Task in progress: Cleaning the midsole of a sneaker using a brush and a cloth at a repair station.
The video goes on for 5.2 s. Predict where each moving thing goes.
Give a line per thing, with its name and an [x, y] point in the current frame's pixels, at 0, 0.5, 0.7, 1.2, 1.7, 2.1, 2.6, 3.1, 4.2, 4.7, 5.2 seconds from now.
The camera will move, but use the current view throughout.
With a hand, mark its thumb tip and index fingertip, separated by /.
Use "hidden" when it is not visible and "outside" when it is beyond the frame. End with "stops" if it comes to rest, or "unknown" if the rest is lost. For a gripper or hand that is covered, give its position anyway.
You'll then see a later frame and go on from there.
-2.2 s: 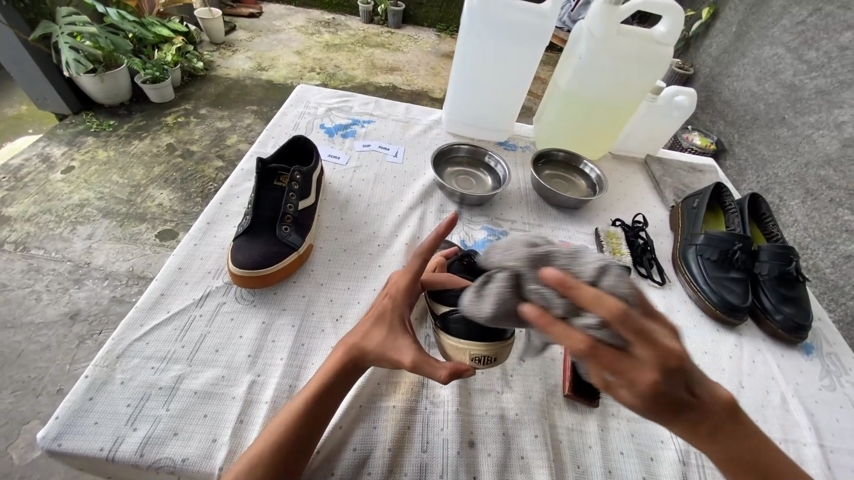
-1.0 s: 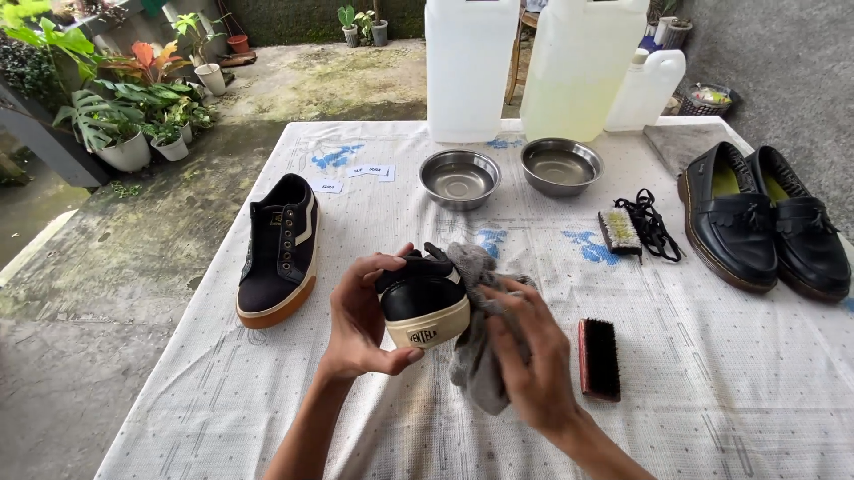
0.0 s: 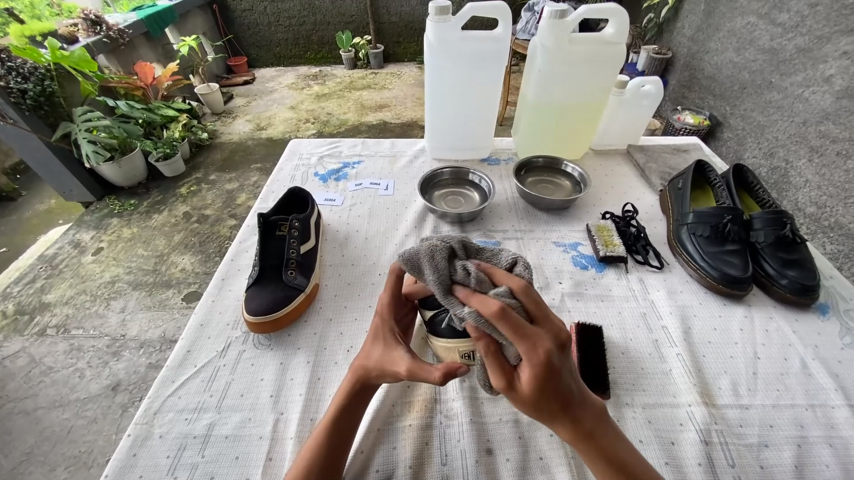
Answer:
black sneaker with cream stripe: [443, 327] [445, 323] [452, 340] [427, 345] [422, 347] [440, 317] [467, 302] [469, 316] [488, 297] [483, 284] [483, 283]
grey cloth: [467, 287] [577, 360] [601, 343] [540, 328] [479, 291] [717, 289] [735, 337] [705, 311] stops
red brush with black bristles: [591, 359] [591, 359] [591, 359] [591, 359] [591, 359] [591, 359] [591, 359] [587, 355] [574, 191] [551, 170] [543, 176]
left hand: [457, 370]/[402, 255] [436, 381]/[411, 275] [432, 409]/[408, 293] [391, 422]/[364, 306] [392, 424]/[361, 315] [445, 387]/[398, 280] [550, 355]/[567, 302] [555, 362]/[576, 317] [448, 325]/[436, 283] [451, 310]/[440, 274] [451, 306]/[440, 274]
right hand: [474, 323]/[461, 290] [608, 361]/[594, 335] [621, 360]/[620, 321] [536, 321]/[529, 287] [510, 304]/[471, 284] [736, 294]/[734, 258] [664, 365]/[672, 312] [587, 410]/[593, 323] [587, 171]/[580, 175] [531, 172]/[558, 170] [523, 180]/[559, 178]

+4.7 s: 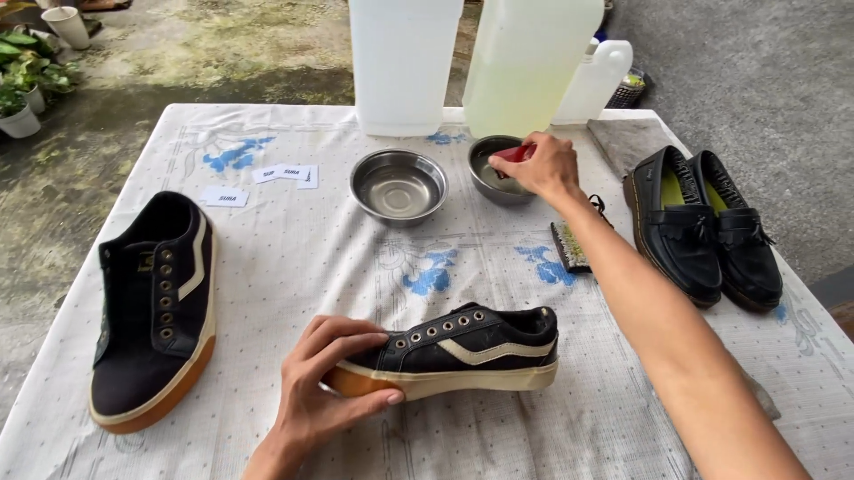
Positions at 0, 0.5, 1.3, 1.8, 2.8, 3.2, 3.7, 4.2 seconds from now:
red brush with black bristles: [512, 157] [502, 161] [520, 141] [532, 125] [552, 91] [532, 123] [549, 132] [652, 295]
left hand: [405, 396]/[387, 339] [404, 390]/[386, 336] [404, 389]/[386, 334] [406, 390]/[387, 334] [407, 391]/[391, 335] [408, 393]/[389, 338] [408, 401]/[392, 341] [412, 379]/[391, 332]
right hand: [489, 160]/[519, 156] [478, 168]/[520, 165] [494, 144]/[520, 148] [504, 136]/[528, 135] [517, 98]/[530, 100] [501, 131]/[524, 125] [522, 126]/[537, 127] [675, 251]/[603, 233]

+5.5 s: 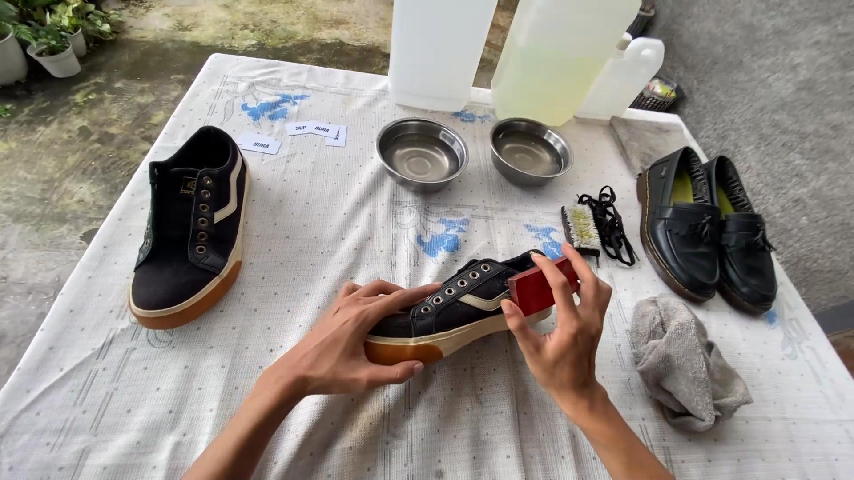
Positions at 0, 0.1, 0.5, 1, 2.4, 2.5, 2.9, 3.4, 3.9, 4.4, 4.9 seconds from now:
black sneaker with cream stripe: [460, 311] [461, 315] [455, 311] [446, 308] [440, 311] [448, 308] [448, 303] [442, 306] [462, 298] [448, 299] [446, 301]
red brush with black bristles: [542, 287] [543, 286] [532, 307] [502, 304] [485, 282] [511, 261] [511, 265] [456, 294] [442, 314] [476, 301] [490, 295]
left hand: [421, 367]/[440, 287] [418, 385]/[438, 281] [417, 373]/[447, 265] [412, 372]/[439, 266] [423, 370]/[438, 253] [422, 366]/[433, 248] [423, 369]/[435, 245] [419, 372]/[435, 250] [416, 366]/[434, 250] [422, 375]/[437, 252] [427, 376]/[440, 254]
right hand: [506, 306]/[537, 258] [507, 303]/[536, 259] [497, 329]/[544, 267] [463, 326]/[507, 277] [447, 307]/[478, 256] [474, 275]/[508, 236] [470, 279]/[505, 241] [422, 320]/[447, 265] [408, 354]/[434, 285] [435, 329]/[467, 278] [449, 317]/[484, 275]

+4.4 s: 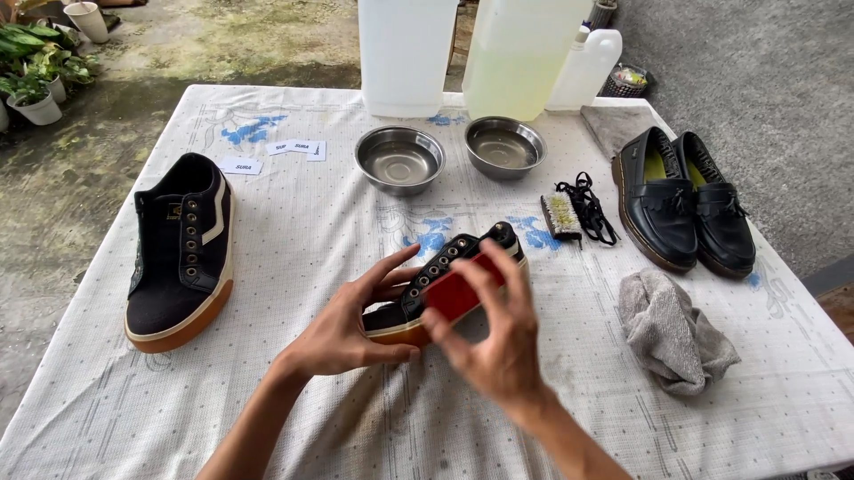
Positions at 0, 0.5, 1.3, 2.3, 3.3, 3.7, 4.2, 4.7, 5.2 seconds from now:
black sneaker with cream stripe: [434, 288] [432, 290] [443, 286] [440, 294] [449, 282] [458, 288] [459, 286] [455, 285] [446, 287]
red brush with black bristles: [462, 288] [475, 281] [445, 297] [499, 246] [539, 244] [545, 236] [571, 232] [538, 248] [508, 280]
left hand: [416, 363]/[419, 245] [421, 364]/[422, 247] [419, 363]/[425, 247] [420, 368]/[423, 248] [412, 346]/[422, 241] [410, 345]/[418, 240] [408, 343]/[417, 236] stops
right hand: [424, 318]/[452, 267] [438, 306]/[467, 263] [403, 330]/[431, 276] [464, 270]/[487, 226] [518, 256]/[530, 225] [533, 249]/[535, 220] [585, 238]/[566, 211] [521, 279]/[522, 235] [476, 312]/[493, 259]

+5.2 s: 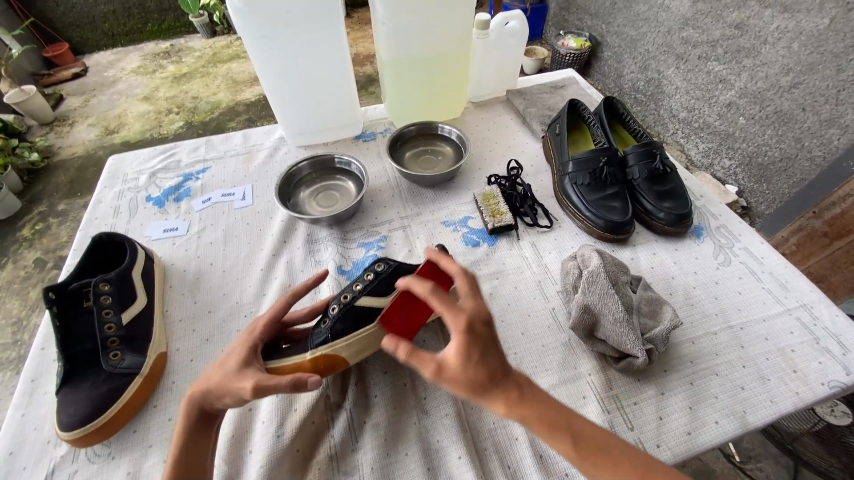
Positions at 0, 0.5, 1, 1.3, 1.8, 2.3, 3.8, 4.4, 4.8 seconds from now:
black sneaker with cream stripe: [358, 320] [367, 317] [366, 321] [353, 328] [365, 323] [337, 337] [371, 321] [367, 325] [362, 334]
red brush with black bristles: [415, 300] [356, 321] [347, 322] [421, 284] [489, 264] [382, 309] [322, 342] [317, 340] [333, 322]
left hand: [321, 384]/[323, 273] [322, 394]/[323, 279] [322, 412]/[322, 277] [323, 408]/[323, 279] [321, 400]/[319, 277] [312, 402]/[315, 278] [325, 414]/[322, 277] [324, 411]/[313, 273] [330, 415]/[317, 274]
right hand: [383, 342]/[399, 282] [314, 361]/[345, 297] [306, 362]/[335, 304] [379, 299]/[419, 260] [448, 270]/[489, 244] [341, 338]/[375, 279] [282, 392]/[309, 320] [291, 389]/[299, 317] [310, 365]/[318, 302]

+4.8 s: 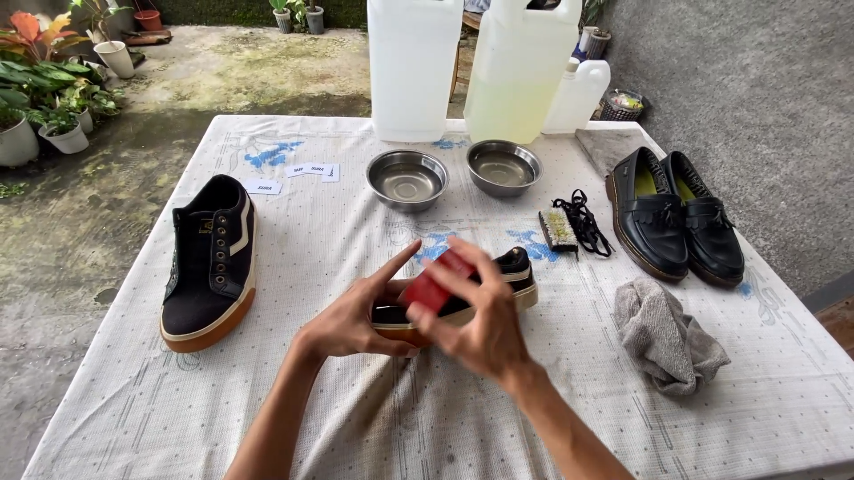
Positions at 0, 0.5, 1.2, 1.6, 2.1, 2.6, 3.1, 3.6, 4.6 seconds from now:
black sneaker with cream stripe: [454, 300] [440, 300] [445, 289] [455, 285] [457, 286] [451, 285] [451, 286] [450, 282] [430, 298]
red brush with black bristles: [435, 283] [457, 267] [431, 276] [425, 304] [411, 295] [427, 294] [416, 309] [424, 302] [472, 287]
left hand: [414, 364]/[422, 242] [413, 360]/[424, 239] [409, 350]/[402, 222] [412, 351]/[398, 216] [407, 339]/[396, 217] [409, 334]/[401, 225] [406, 336]/[404, 230] [412, 337]/[403, 227] [412, 357]/[404, 232]
right hand: [411, 315]/[423, 264] [428, 291]/[443, 250] [408, 317]/[423, 267] [409, 358]/[404, 304] [383, 331]/[399, 283] [390, 316]/[418, 273] [378, 336]/[400, 290] [391, 330]/[413, 282] [436, 303]/[457, 274]

